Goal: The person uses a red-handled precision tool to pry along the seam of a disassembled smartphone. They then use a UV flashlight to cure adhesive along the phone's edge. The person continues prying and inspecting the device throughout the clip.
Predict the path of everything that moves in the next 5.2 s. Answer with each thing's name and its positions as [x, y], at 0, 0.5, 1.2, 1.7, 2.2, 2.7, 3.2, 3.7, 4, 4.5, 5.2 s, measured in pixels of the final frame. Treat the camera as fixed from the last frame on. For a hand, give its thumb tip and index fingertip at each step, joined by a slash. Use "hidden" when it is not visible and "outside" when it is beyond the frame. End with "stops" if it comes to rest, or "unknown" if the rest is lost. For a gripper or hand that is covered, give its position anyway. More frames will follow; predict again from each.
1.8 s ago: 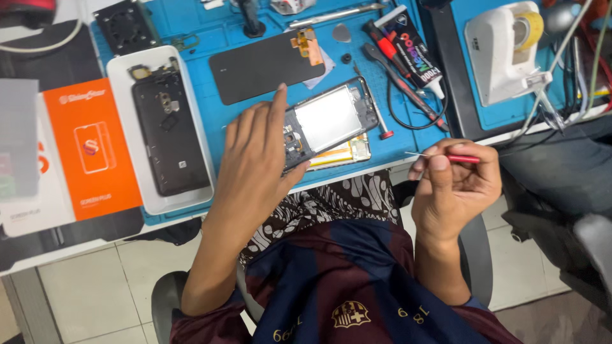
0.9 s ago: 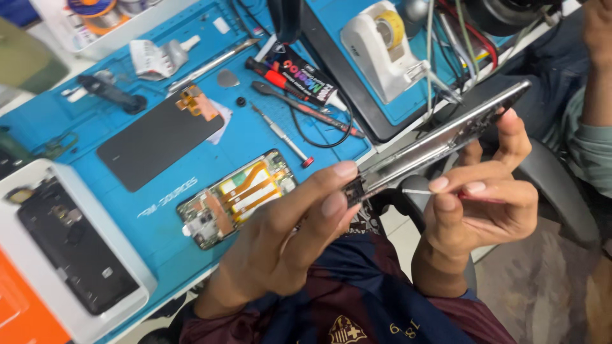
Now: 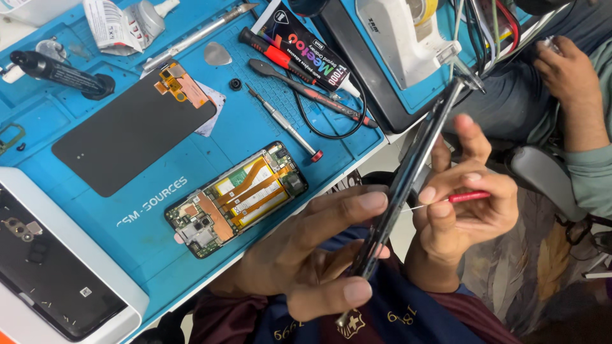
red-handled precision tool: [459, 198] [454, 205] [448, 209] [455, 232] [429, 240] [424, 247] [452, 228] [449, 216] [443, 219] stops
left hand: [371, 238]/[362, 278] [362, 248]/[360, 283] [356, 295]/[357, 288] [327, 258]/[361, 196] [326, 273]/[322, 261] [352, 259]/[311, 258] [352, 250]/[316, 276] [348, 269]/[311, 274] [347, 258]/[312, 277] [343, 255]/[317, 277] [342, 251]/[311, 274]
right hand: [437, 205]/[466, 176] [425, 207]/[467, 177] [421, 214]/[462, 184] [429, 247]/[473, 207] [413, 244]/[447, 215] [407, 242]/[437, 215] [428, 232]/[482, 196] [430, 205]/[474, 197] [417, 209]/[466, 199] [415, 216]/[461, 203] [411, 219]/[461, 207]

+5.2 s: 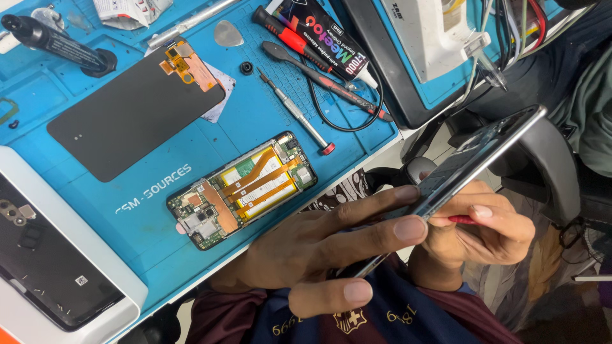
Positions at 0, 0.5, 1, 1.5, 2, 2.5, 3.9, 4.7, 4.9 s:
black phone frame with silver plate: [439, 191] [439, 190] [436, 190] [438, 190] [436, 190] [436, 189] [432, 181] [432, 190] [429, 191]
red-handled precision tool: [459, 220] [459, 219] [456, 219] [458, 219] [456, 219] [454, 221] [488, 216] [481, 240] [485, 231]
left hand: [358, 245]/[347, 272] [358, 246]/[350, 271] [360, 249]/[349, 270] [360, 247]/[347, 272] [359, 243]/[348, 272] [362, 255]/[348, 274] [367, 256]/[355, 237] [329, 262]/[378, 210] [357, 282]/[360, 270]
right hand: [428, 215]/[483, 207] [429, 215]/[482, 206] [432, 219]/[483, 202] [432, 219]/[486, 203] [427, 217]/[481, 206] [426, 219]/[479, 206] [467, 215]/[518, 200] [466, 233]/[520, 218] [467, 229]/[520, 213]

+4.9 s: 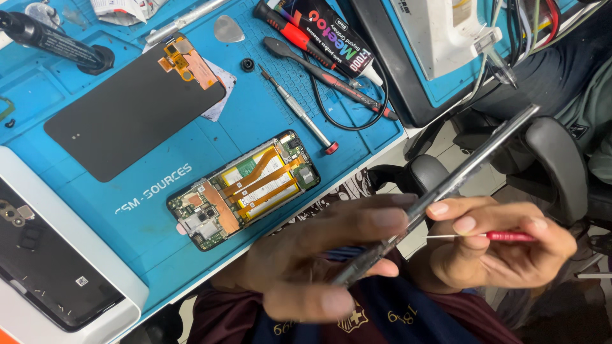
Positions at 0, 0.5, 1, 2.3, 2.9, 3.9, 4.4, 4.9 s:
black phone frame with silver plate: [438, 193] [439, 207] [339, 257] outside outside [393, 214] [395, 176] [364, 135]
red-handled precision tool: [494, 236] [491, 213] [561, 136] outside outside [470, 264] [428, 171] [389, 153]
left hand: [361, 284]/[365, 274] [397, 285]/[375, 328] [360, 322]/[254, 342] outside outside [328, 281]/[331, 232] [381, 226]/[354, 236] [356, 180]/[340, 194]
right hand: [476, 233]/[532, 218] [471, 209]/[513, 191] [545, 135]/[577, 101] outside outside [456, 267]/[499, 234] [413, 179]/[439, 144] [384, 156]/[404, 129]

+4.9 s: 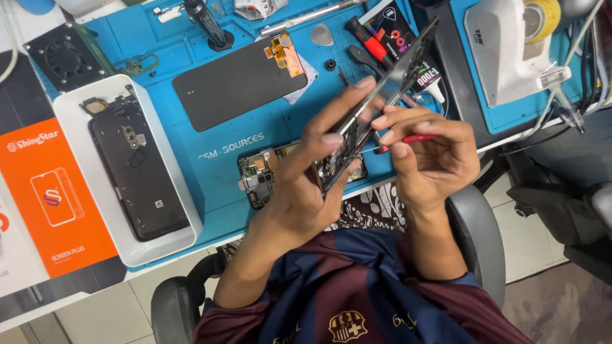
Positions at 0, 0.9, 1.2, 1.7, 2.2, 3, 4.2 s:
black phone frame with silver plate: [375, 110] [385, 96] [390, 98] [389, 101] [390, 100] [386, 101] [385, 102]
red-handled precision tool: [402, 142] [404, 144] [405, 149] [406, 151] [406, 152] stops
left hand: [367, 156]/[342, 138] [360, 167]/[349, 155] [352, 176]/[341, 158] [368, 196]/[340, 160] [370, 198]/[340, 161] [370, 201]/[336, 161] [369, 205]/[334, 157]
right hand: [396, 143]/[420, 125] [394, 147]/[421, 140] [393, 150]/[422, 144] [391, 152]/[424, 148] [391, 154]/[425, 148] stops

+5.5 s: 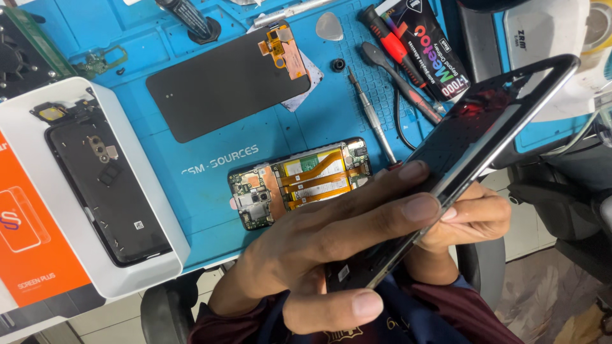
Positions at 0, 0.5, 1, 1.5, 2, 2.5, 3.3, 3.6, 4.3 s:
black phone frame with silver plate: [447, 167] [442, 157] [443, 157] [440, 153] [438, 153] [439, 153] [421, 139] stops
red-handled precision tool: hidden hidden hidden hidden hidden hidden [426, 195] [428, 193] [438, 205]
left hand: [377, 319]/[365, 281] [388, 300]/[372, 270] [388, 288]/[374, 278] [357, 279]/[392, 198] [360, 277]/[381, 217] [358, 276]/[382, 204] [379, 248]/[370, 257] [380, 246]/[375, 252] [386, 247]/[379, 255]
right hand: [417, 212]/[451, 204] [408, 204]/[437, 205] [408, 212]/[432, 206] [403, 212]/[429, 205] [398, 208]/[428, 208] [397, 196]/[429, 208] [417, 206]/[425, 188] stops

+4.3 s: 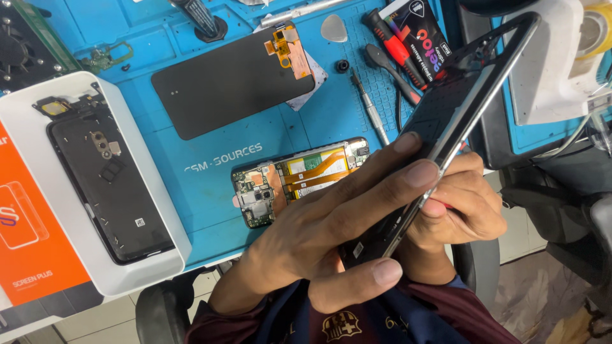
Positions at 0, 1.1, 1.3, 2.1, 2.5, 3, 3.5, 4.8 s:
black phone frame with silver plate: [438, 139] [436, 142] [436, 142] [423, 124] [412, 155] [391, 304] outside [251, 245]
red-handled precision tool: [444, 204] [446, 205] [446, 205] [495, 183] [493, 174] [499, 168] hidden outside
left hand: [394, 246]/[393, 254] [395, 261]/[400, 264] [386, 262]/[405, 251] [372, 225]/[370, 212] [375, 210]/[316, 227] [347, 327]/outside outside/[23, 296] [121, 307]/[116, 145]
right hand: [423, 207]/[427, 187] [426, 205]/[431, 188] [424, 206]/[429, 189] [517, 198]/[487, 177] [517, 188]/[485, 172] [528, 175]/[495, 175] outside outside

